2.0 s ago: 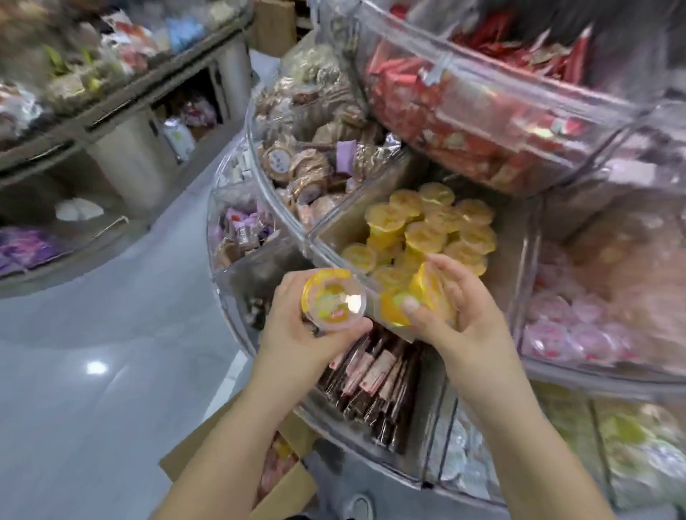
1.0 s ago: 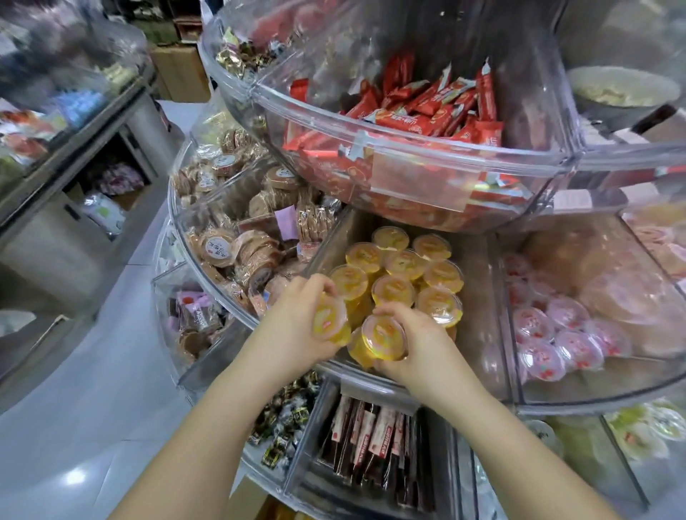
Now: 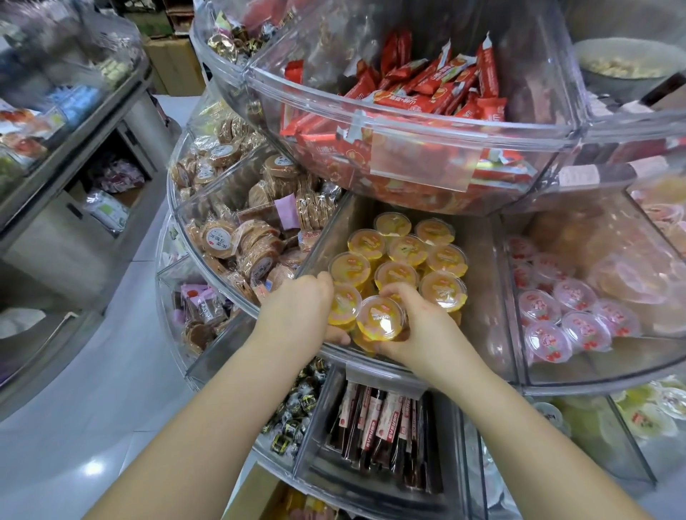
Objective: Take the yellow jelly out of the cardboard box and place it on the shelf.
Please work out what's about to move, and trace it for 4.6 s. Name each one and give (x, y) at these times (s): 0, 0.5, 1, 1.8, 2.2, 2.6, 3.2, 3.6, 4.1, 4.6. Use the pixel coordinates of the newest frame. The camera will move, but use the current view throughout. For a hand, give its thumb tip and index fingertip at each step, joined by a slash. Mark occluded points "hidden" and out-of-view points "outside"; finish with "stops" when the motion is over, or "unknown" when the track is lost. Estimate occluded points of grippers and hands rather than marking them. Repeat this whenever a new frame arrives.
yellow jelly cup: (342, 306) (339, 305) (334, 301) (339, 314) (335, 312) (327, 303) stops
left hand: (347, 335)/(320, 287) (333, 322)/(344, 293) (313, 329)/(324, 316) (360, 290)/(370, 263) (349, 282)/(358, 260) (278, 326)/(290, 316) outside outside outside outside
right hand: (365, 340)/(375, 289) (363, 343)/(372, 289) (368, 329)/(370, 296) (386, 311)/(380, 283) (381, 318)/(376, 295) (370, 324)/(356, 316) outside outside outside outside

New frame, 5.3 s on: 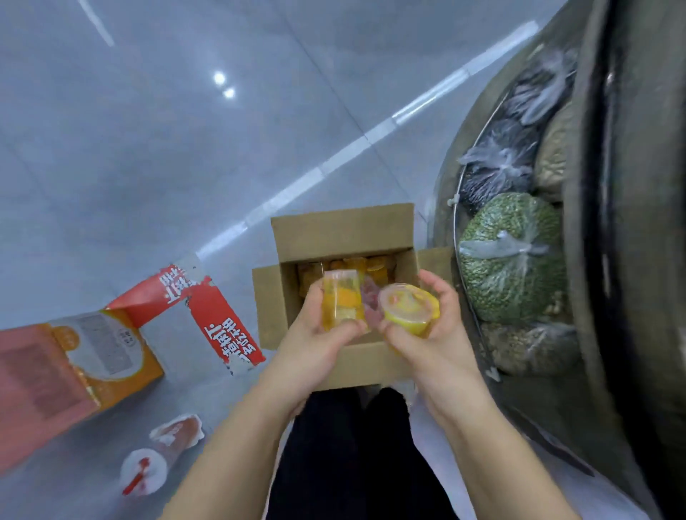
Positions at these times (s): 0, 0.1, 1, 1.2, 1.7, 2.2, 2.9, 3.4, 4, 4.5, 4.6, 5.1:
yellow jelly cup: (342, 299) (375, 284) hidden hidden hidden hidden hidden hidden hidden hidden hidden hidden
left hand: (370, 326)/(361, 282) (435, 335)/(412, 244) unknown
right hand: (370, 324)/(410, 274) (434, 354)/(495, 262) unknown

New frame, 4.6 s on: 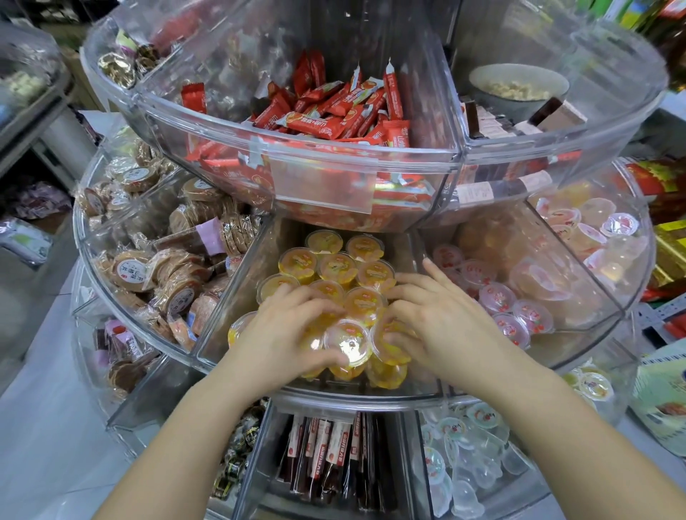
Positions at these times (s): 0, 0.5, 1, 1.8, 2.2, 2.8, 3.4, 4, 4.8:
yellow jelly cup: (243, 330) (271, 344) (263, 336) (266, 323) (250, 327) stops
yellow jelly cup: (313, 341) (313, 341) (296, 336) stops
yellow jelly cup: hidden hidden hidden hidden hidden hidden outside outside (287, 377)
yellow jelly cup: hidden hidden hidden hidden hidden hidden outside outside (396, 370)
left hand: (348, 364)/(341, 312) (296, 329)/(300, 310) (260, 354)/(272, 313) (245, 345)/(263, 323) (232, 375)/(233, 345) outside outside outside (346, 401)/(294, 356)
right hand: (382, 345)/(388, 326) (382, 348)/(367, 330) (300, 367)/(285, 319) (303, 363)/(294, 322) (300, 366)/(291, 350) outside outside outside (358, 413)/(355, 352)

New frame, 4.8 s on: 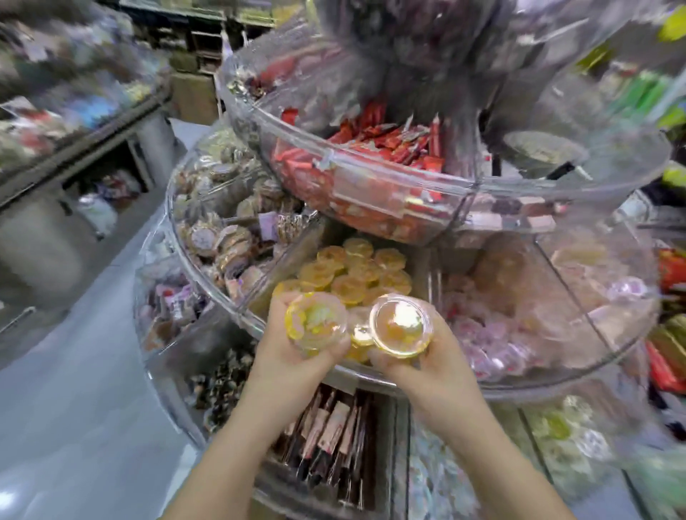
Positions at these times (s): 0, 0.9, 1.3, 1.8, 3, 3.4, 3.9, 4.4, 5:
yellow jelly cup: (316, 321) (337, 245) (331, 256) (319, 253) stops
yellow jelly cup: (400, 325) (380, 257) (369, 263) (359, 267) (356, 262) stops
left hand: (358, 342)/(327, 302) (354, 258)/(333, 232) (331, 277)/(332, 235) (312, 277)/(323, 229) (268, 286)/(270, 258) outside outside outside outside
right hand: (365, 354)/(372, 303) (361, 270)/(375, 244) (347, 277)/(366, 245) (339, 282)/(362, 232) (347, 284)/(369, 245) outside outside outside/(241, 517) outside

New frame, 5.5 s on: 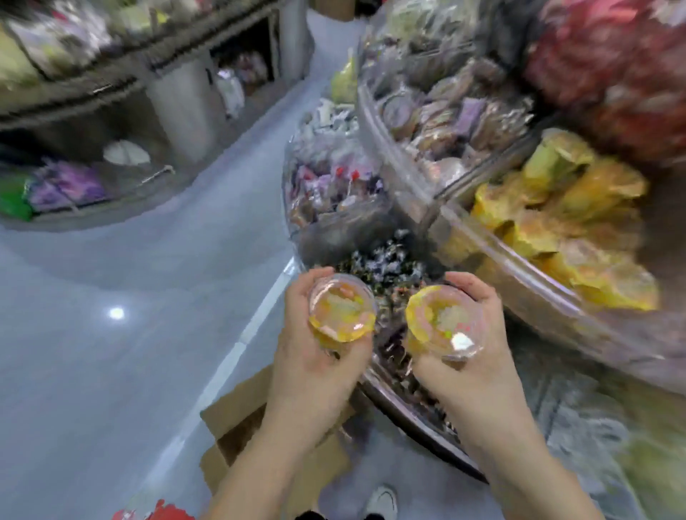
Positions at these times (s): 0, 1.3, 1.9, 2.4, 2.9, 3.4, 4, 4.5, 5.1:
yellow jelly cup: (342, 310) (569, 176) (522, 168) (535, 161) stops
yellow jelly cup: (445, 322) (661, 214) (683, 202) stops
yellow jelly cup: hidden hidden hidden hidden hidden hidden (247, 440) (250, 445) (202, 398)
yellow jelly cup: (297, 400) (297, 400) (297, 400) (297, 400) (297, 400) (297, 400) (298, 399) (299, 406) (288, 377)
left hand: (372, 336)/(344, 277) (576, 222)/(587, 155) (529, 204)/(539, 141) (552, 192)/(541, 130) (501, 190)/(518, 129) (248, 471)/(251, 456) (263, 434)/(259, 439) (258, 432)/(252, 441) (230, 406)/(214, 384)
right hand: (406, 361)/(434, 288) (628, 231)/(661, 170) (679, 193)/outside (634, 197)/(648, 163) (609, 198)/(626, 168) (300, 443)/(293, 439) (283, 417)/(291, 412) (284, 416)/(289, 411) (250, 414)/(242, 378)

